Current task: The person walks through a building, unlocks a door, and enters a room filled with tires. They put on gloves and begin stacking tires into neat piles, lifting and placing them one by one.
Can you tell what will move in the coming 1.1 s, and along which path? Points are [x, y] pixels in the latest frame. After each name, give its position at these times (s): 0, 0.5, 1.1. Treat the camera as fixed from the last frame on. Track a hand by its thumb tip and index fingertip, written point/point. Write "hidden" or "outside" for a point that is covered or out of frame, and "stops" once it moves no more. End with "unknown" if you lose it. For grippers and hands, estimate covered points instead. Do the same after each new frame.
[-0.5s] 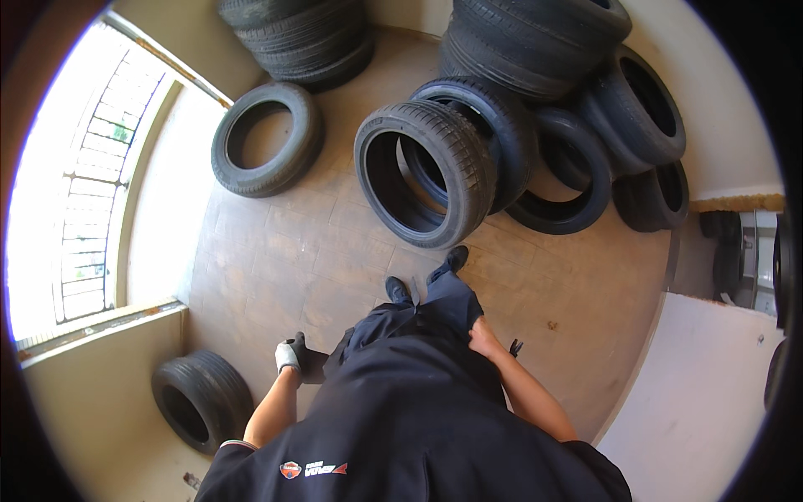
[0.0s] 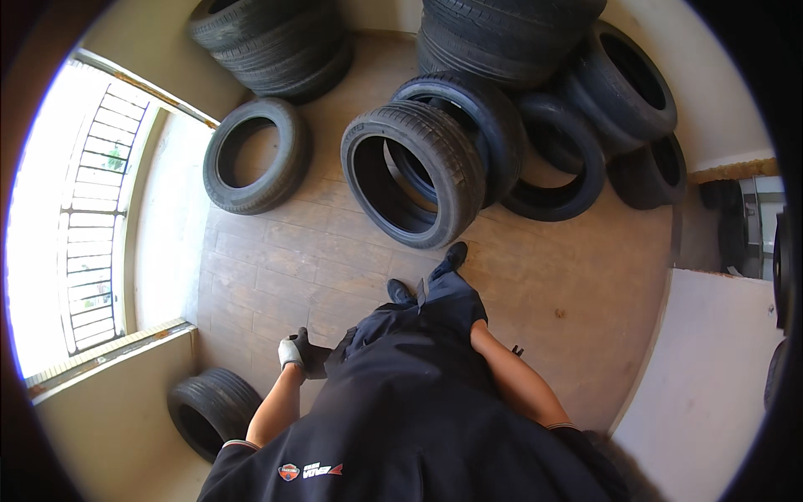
loose black and white work glove: [316, 360] [325, 338] [387, 244]
left hand: [302, 329]/[306, 341] [309, 305]/[305, 315] [397, 216]/[392, 212]
right hand: [447, 317]/[439, 295] [456, 327]/[453, 306] [553, 357]/[547, 341]

